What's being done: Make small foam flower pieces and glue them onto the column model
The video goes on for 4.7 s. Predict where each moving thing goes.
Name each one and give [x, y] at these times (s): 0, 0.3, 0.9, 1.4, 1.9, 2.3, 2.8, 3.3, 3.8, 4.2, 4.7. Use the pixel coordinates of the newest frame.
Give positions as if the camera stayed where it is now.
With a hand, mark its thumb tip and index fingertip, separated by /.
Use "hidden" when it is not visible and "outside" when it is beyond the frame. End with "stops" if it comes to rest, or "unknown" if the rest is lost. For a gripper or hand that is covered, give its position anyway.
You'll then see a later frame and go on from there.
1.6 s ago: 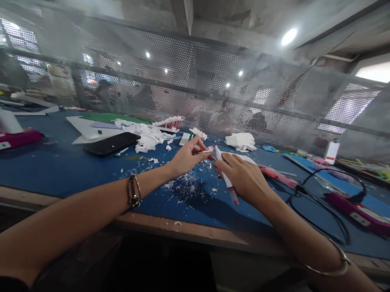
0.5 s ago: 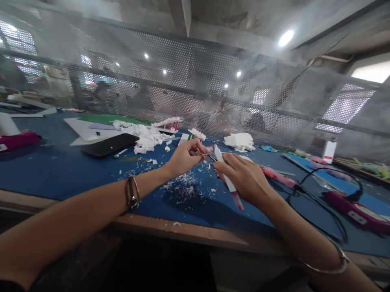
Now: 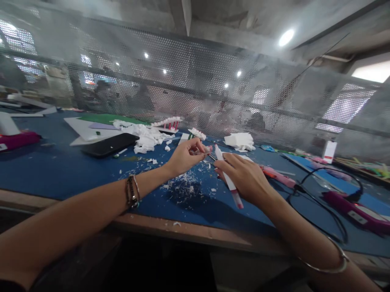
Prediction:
white and pink marker pen: [229, 178] [227, 181] [224, 180] [223, 171] [217, 153] stops
small white foam flower piece: [208, 149] [207, 150] [206, 147] [206, 145] [205, 143] [205, 134] [188, 138] [190, 142] [194, 150] [196, 153] [196, 155]
red and yellow handled scissors: hidden hidden hidden [242, 191] [242, 191] [230, 179] [231, 175] [223, 164] [213, 173] stops
left hand: [207, 155]/[200, 154] [207, 155]/[200, 154] [206, 153]/[199, 152] [204, 150]/[198, 150] [203, 148]/[198, 148] [208, 138]/[202, 137] [190, 141]/[188, 146] [190, 146]/[189, 152] [194, 154]/[192, 160] [195, 158]/[192, 163] [196, 163]/[190, 166]
right hand: [218, 169]/[217, 170] [217, 170]/[216, 170] [216, 182]/[217, 168] [217, 172]/[218, 163] [223, 139]/[212, 138] [240, 184]/[244, 188] [246, 184]/[243, 183] [213, 170]/[217, 173] [200, 185]/[208, 174] [198, 186]/[210, 173] [200, 182]/[214, 180]

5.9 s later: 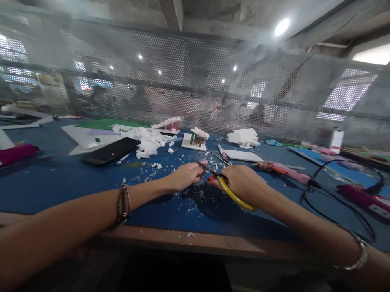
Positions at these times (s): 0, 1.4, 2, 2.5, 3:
small white foam flower piece: [203, 164] hidden hidden hidden [182, 134]
left hand: [204, 173]/[199, 180] [185, 137]/[186, 133] [183, 139]/[183, 136] [179, 129]/[179, 130] [182, 136]/[182, 137]
right hand: [208, 182]/[225, 187] [233, 185]/[235, 186] [234, 155]/[233, 156] [203, 144]/[202, 131] [202, 140]/[203, 138]

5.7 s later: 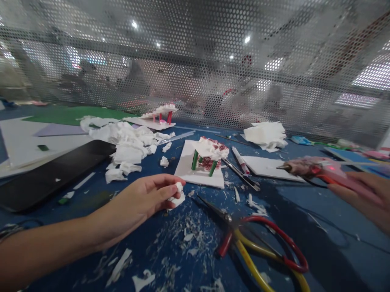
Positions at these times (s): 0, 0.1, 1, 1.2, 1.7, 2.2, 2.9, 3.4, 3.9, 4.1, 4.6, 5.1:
small white foam flower piece: [179, 187] [179, 187] [187, 196] [187, 197] [187, 197] [187, 196] [185, 194] [186, 196] [182, 194] [181, 191] [175, 179] [184, 180]
green column model on white base: [205, 161] [205, 161] [205, 161] [205, 161] [205, 161] [205, 161] [205, 161] [205, 161] [205, 161] [205, 161] [201, 163] [199, 168]
pink hot glue gun: hidden hidden [248, 177] [247, 178] [247, 177] [245, 178] [253, 174] [332, 179] [358, 208] [358, 208] [358, 208] hidden
left hand: [183, 186]/[183, 186] [184, 186]/[184, 186] [191, 197]/[188, 197] [190, 197]/[189, 196] [190, 198]/[190, 197] [190, 198]/[190, 197] [189, 196]/[188, 195] [189, 197]/[187, 196] [183, 194]/[182, 193] [182, 192]/[179, 191] [175, 182]/[172, 179] [184, 182]/[183, 180]

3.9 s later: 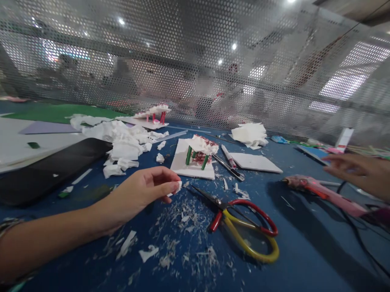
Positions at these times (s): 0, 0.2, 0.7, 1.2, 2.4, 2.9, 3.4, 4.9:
small white foam flower piece: [179, 185] [177, 183] [172, 173] [180, 173] hidden hidden hidden hidden
left hand: [180, 184]/[178, 185] [178, 183]/[175, 183] [172, 174]/[168, 173] [180, 175]/[179, 174] [182, 176]/[183, 177] [184, 174]/[184, 175] [185, 174]/[182, 176] [168, 132]/[177, 145]
right hand: [315, 167]/[318, 166] [271, 143]/[255, 124] [212, 156]/[197, 138] [203, 167]/[195, 149] [203, 168]/[194, 154] [204, 168]/[194, 152] [203, 167]/[194, 153] [208, 163]/[207, 153]

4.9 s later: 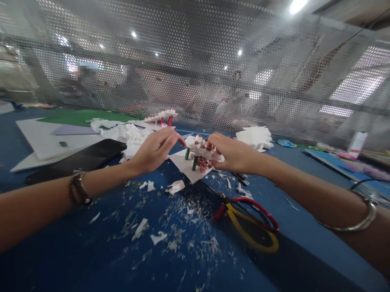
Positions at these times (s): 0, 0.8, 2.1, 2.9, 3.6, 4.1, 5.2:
green column model on white base: [196, 158] [206, 156] [206, 154] [209, 144] [204, 136] [204, 120] [204, 120]
thin white foam strip: [177, 187] [177, 187] [177, 187] [177, 187] [183, 182] [185, 163] [235, 151]
left hand: [176, 134]/[184, 146] [187, 167]/[188, 160] [184, 175]/[191, 172] [114, 157]/[118, 142] [182, 191]/[185, 187] [192, 165]/[193, 171] [233, 160]/[228, 160]
right hand: [212, 163]/[211, 154] [221, 151]/[216, 145] [220, 151]/[218, 136] [218, 142]/[217, 139] [207, 134]/[207, 129] [206, 159]/[200, 150] [229, 163]/[232, 166]

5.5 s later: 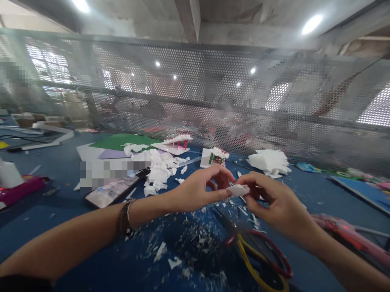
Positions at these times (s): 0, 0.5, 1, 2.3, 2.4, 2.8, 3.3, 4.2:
thin white foam strip: [238, 191] [235, 195] [228, 197] [226, 187] [224, 190] [228, 194] [230, 190] [218, 175]
left hand: [234, 193]/[235, 186] [234, 201]/[228, 204] [225, 200]/[222, 199] [211, 177]/[214, 182] [209, 175]/[212, 182] [227, 197]/[229, 190] [216, 165]/[221, 170] [199, 154]/[196, 158]
right hand: [245, 195]/[235, 189] [229, 199]/[228, 193] [233, 199]/[229, 193] [232, 197]/[234, 209] [233, 205]/[242, 221] [242, 220]/[248, 237] [249, 228]/[253, 251] [245, 205]/[250, 226]

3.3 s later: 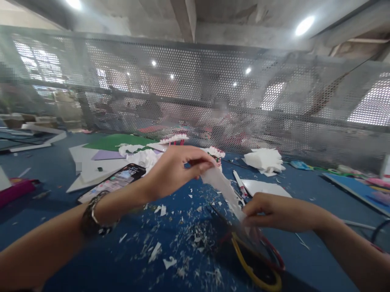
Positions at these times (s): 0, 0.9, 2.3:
thin white foam strip: [224, 189] [212, 174] [222, 189]
left hand: [210, 164]/[216, 169] [194, 154]/[192, 158] [221, 171]/[220, 200]
right hand: [243, 226]/[247, 248] [239, 203]/[244, 223] [233, 203]/[224, 204]

